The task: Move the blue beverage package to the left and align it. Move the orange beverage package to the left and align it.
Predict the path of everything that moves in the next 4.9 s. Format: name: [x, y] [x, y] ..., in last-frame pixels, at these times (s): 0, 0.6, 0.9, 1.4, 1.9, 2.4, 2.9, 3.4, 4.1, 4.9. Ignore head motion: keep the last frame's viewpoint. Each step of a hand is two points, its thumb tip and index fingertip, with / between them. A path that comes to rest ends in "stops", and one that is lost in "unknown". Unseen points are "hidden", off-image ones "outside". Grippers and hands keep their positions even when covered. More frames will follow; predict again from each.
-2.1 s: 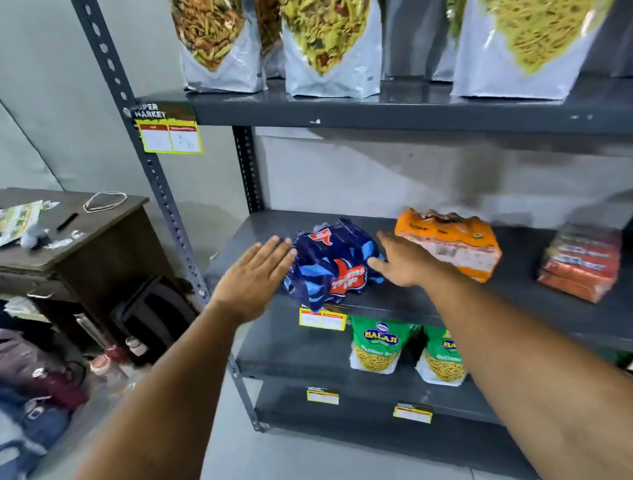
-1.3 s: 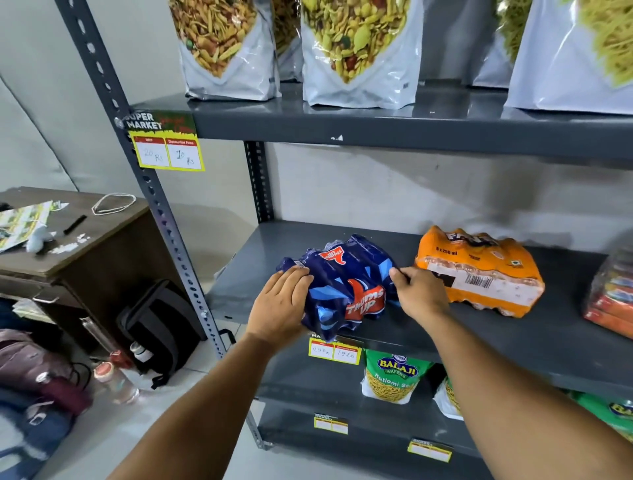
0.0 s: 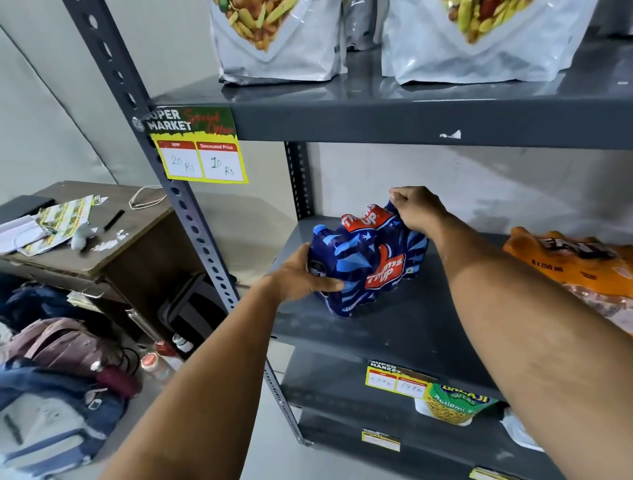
blue Thums Up bottle pack: [368, 259] [375, 255] [360, 258] [351, 264] [322, 284] [309, 283] stops
orange Fanta bottle pack: [579, 272] [579, 272] [579, 272] [579, 272] [579, 272] [579, 272] [574, 289] [562, 286] [598, 301] [592, 317]
left hand: [343, 288]/[326, 253] [327, 230]/[322, 233] [314, 221]/[323, 227] [305, 225]/[315, 235] [275, 243]/[281, 253] [302, 207]/[316, 205] [523, 225]/[486, 240] [535, 234]/[523, 270] [523, 275]/[517, 268] [484, 272]/[508, 299]
right hand: [393, 191]/[392, 200] [402, 203]/[391, 199] [405, 219]/[392, 218] [395, 227]/[386, 235] [372, 250]/[370, 246] [405, 215]/[422, 209] outside [631, 267]/[616, 276] outside outside

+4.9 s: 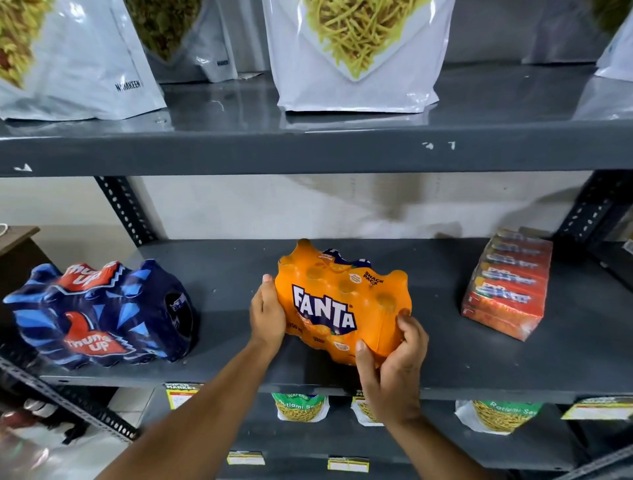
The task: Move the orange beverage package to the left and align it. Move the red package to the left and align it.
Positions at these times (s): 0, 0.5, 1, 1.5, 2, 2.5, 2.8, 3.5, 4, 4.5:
orange Fanta bottle pack: [341, 303] [349, 303] [348, 304] [345, 320] [341, 322] [352, 322] stops
red shrink-wrapped carton pack: [508, 283] [508, 283] [508, 283] [508, 283] [508, 283] [508, 283] [489, 284] [481, 285] [533, 290] [557, 290]
left hand: [265, 277]/[292, 298] [273, 310]/[290, 314] [268, 293]/[288, 288] [267, 315]/[290, 319] [267, 318]/[289, 319] [365, 293]/[334, 261] [527, 299]/[481, 294] [518, 305]/[473, 297] [577, 353]/[568, 311] outside/[584, 313]
right hand: [360, 343]/[394, 315] [387, 315]/[402, 290] [415, 280]/[408, 270] [415, 300]/[398, 282] [417, 304]/[403, 290] [457, 288]/[453, 265] [521, 242]/[527, 225] [501, 235]/[516, 240] [587, 248]/[560, 258] [598, 229]/[579, 246]

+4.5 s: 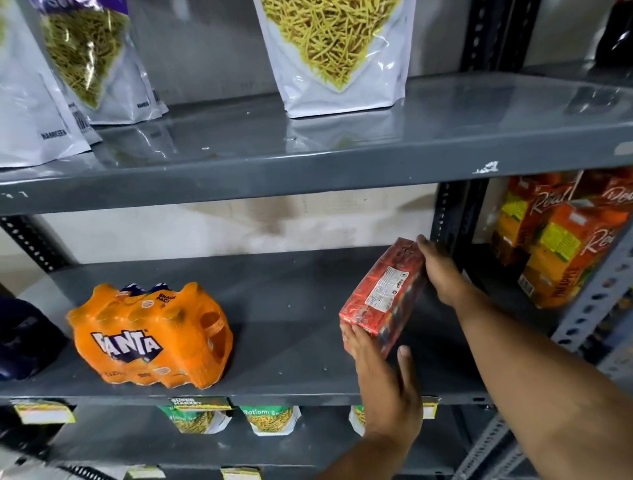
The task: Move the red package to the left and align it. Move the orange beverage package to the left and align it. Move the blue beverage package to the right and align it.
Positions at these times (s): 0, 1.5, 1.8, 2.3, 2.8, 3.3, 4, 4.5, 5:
orange Fanta bottle pack: [151, 336] [151, 336] [151, 336] [151, 336] [151, 336] [153, 336] [178, 330] [201, 330] [201, 330]
red shrink-wrapped carton pack: [386, 295] [392, 340] [392, 340] [398, 340] [369, 343] [369, 343] [369, 343] hidden hidden
left hand: [401, 345]/[348, 318] [319, 332]/[336, 337] [319, 333]/[335, 337] [320, 334]/[334, 335] [51, 352]/[62, 346] [78, 342]/[115, 355] [74, 345]/[113, 354] outside outside
right hand: [416, 235]/[409, 252] [456, 325]/[452, 315] [456, 327]/[454, 312] [455, 323]/[453, 312] [197, 338]/[218, 306] [191, 317]/[206, 307] [214, 318]/[218, 312] outside/[26, 298] outside/[22, 310]

